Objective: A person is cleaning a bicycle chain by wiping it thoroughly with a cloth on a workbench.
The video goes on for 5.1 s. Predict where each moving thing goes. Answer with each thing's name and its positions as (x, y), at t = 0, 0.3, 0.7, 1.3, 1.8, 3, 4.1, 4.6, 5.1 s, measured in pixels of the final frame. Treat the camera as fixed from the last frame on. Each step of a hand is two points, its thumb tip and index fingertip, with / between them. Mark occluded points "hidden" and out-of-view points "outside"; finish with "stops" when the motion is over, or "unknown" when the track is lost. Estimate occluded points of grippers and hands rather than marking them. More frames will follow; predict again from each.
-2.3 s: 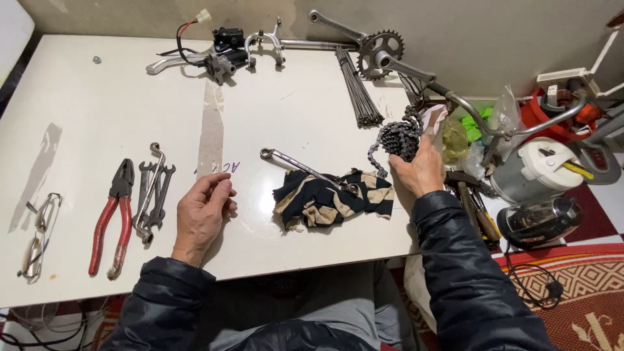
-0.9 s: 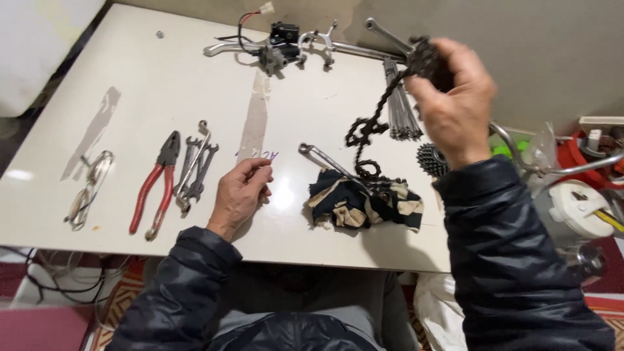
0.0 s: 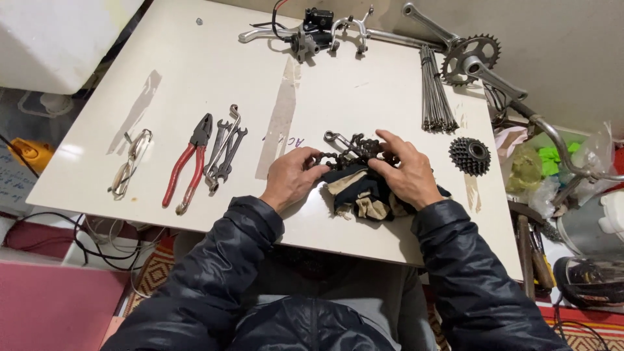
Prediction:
bicycle chain: (359, 153) (354, 159) (344, 162) (343, 159) (332, 160) (354, 134) (346, 155) (352, 157) (357, 159)
black and beige cloth: (369, 195) (369, 195) (369, 195) (369, 195) (369, 195) (369, 195) (399, 184) (440, 187) (405, 206)
silver offset ring wrench: (346, 144) (346, 144) (342, 146) (362, 118) (308, 92) (239, 155) stops
left hand: (328, 166)/(320, 154) (325, 168)/(321, 160) (324, 168)/(320, 159) (316, 172)/(322, 163) (316, 168)/(318, 159) (303, 165)/(316, 157) (309, 148)/(298, 142) (305, 149)/(293, 148) (330, 168)/(326, 167)
right hand: (372, 162)/(379, 131) (372, 149)/(367, 145) (341, 147)/(349, 143) (363, 98)/(368, 95) (320, 89)/(311, 83) (311, 166)/(306, 149) (382, 199)/(395, 188) (450, 209)/(460, 195) (378, 166)/(385, 156)

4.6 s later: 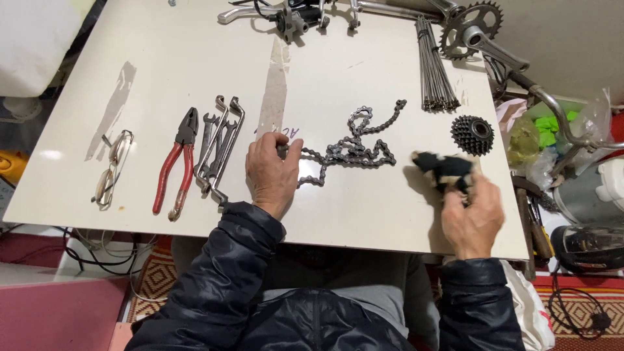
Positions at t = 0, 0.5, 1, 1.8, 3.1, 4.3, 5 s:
bicycle chain: (351, 148) (356, 150) (354, 152) (354, 146) (345, 159) (367, 166) (358, 160)
black and beige cloth: (445, 174) (420, 199) stops
left hand: (300, 143)/(287, 142) (328, 161)/(323, 159) (317, 162)/(321, 157) (336, 151)/(327, 141) (353, 169)/(353, 171) (357, 171)/(353, 168) (337, 157)/(334, 155)
right hand: (455, 195)/(466, 180) (379, 156)/(385, 144) (366, 129)/(371, 130) (403, 131)/(401, 114) (358, 138)/(338, 133) (385, 123)/(396, 125) (411, 126)/(394, 123)

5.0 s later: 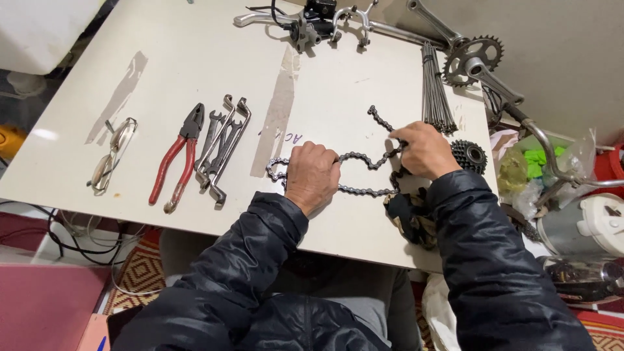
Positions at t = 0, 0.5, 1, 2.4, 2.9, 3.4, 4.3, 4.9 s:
bicycle chain: (356, 171) (347, 153) (343, 158) (347, 157) (327, 151) (336, 153) (334, 146) (321, 147)
left hand: (336, 165)/(334, 163) (312, 147)/(311, 148) (286, 139)/(279, 137) (293, 153)/(293, 139) (409, 177)/(406, 144) (415, 179)/(409, 172) (379, 170)/(377, 165) (343, 177)/(344, 165)
right hand: (409, 143)/(393, 138) (417, 132)/(413, 133) (410, 149)/(407, 142) (410, 162)/(427, 154) (428, 158)/(429, 152) (447, 150)/(450, 138) (428, 162)/(442, 170) (432, 170)/(457, 172)

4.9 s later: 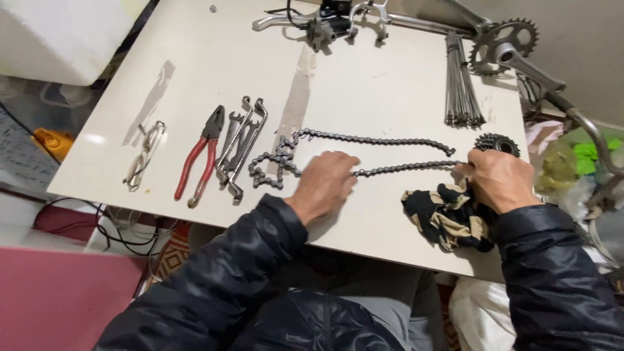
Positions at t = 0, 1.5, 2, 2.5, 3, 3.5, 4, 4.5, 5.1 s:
bicycle chain: (336, 146) (333, 151) (378, 133) (386, 131) (383, 132) (387, 131) (394, 148) (363, 192) (378, 150)
black and beige cloth: (447, 216) (447, 216) (447, 216) (447, 216) (447, 216) (447, 216) (479, 174) (427, 163) (446, 152)
left hand: (356, 176)/(358, 164) (245, 173)/(241, 160) (289, 183)/(286, 179) (298, 198)/(300, 190) (394, 127)/(391, 124) (396, 103)/(388, 114) (419, 107)/(401, 123) (421, 131)/(414, 136) (433, 92)/(417, 112)
right hand: (456, 168)/(483, 170) (383, 137)/(386, 132) (433, 98)/(430, 90) (444, 90)/(439, 84) (402, 102)/(397, 85) (436, 189)/(470, 164) (458, 174)/(464, 164) (384, 162)/(394, 163) (413, 167)/(403, 138)

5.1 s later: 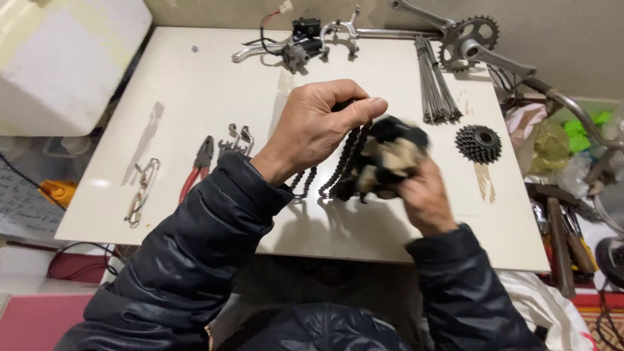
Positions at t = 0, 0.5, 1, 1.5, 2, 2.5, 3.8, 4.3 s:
bicycle chain: (343, 161) (359, 136) (320, 129) (313, 156) (327, 152) (351, 156) (321, 173) (321, 180)
black and beige cloth: (386, 158) (358, 171) (411, 170) (417, 160) (505, 173) (434, 195) (446, 147) (448, 187)
left hand: (382, 103)/(373, 122) (387, 97)/(376, 117) (315, 89)/(312, 110) (301, 135)/(295, 143) (303, 132)/(295, 132) (356, 162)/(352, 152) (304, 165)/(303, 150) (304, 172)/(297, 157)
right hand: (387, 170)/(374, 144) (354, 179)/(352, 175) (414, 176)/(410, 157) (415, 157)/(429, 148) (528, 162)/(545, 147) (444, 204)/(458, 203) (470, 144)/(473, 135) (456, 198)/(472, 193)

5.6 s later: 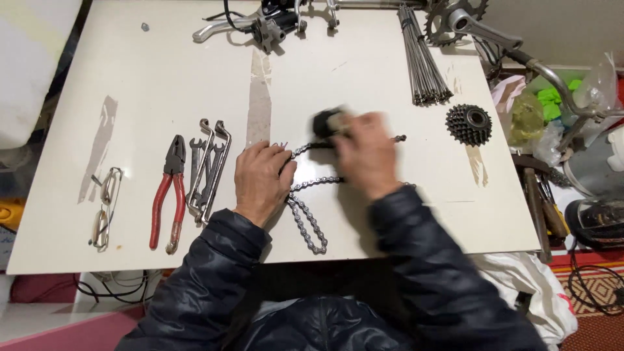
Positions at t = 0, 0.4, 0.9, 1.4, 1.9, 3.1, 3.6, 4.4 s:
black and beige cloth: (331, 125) (359, 140) (315, 150) (363, 128) (402, 145) (318, 158) (415, 143) (404, 149)
right hand: (337, 138)/(341, 121) (364, 149)/(374, 138) (310, 160)/(316, 150) (368, 139)/(376, 132) (413, 152)/(414, 141) (319, 162)/(320, 150) (429, 150)/(431, 136) (416, 153)/(417, 144)

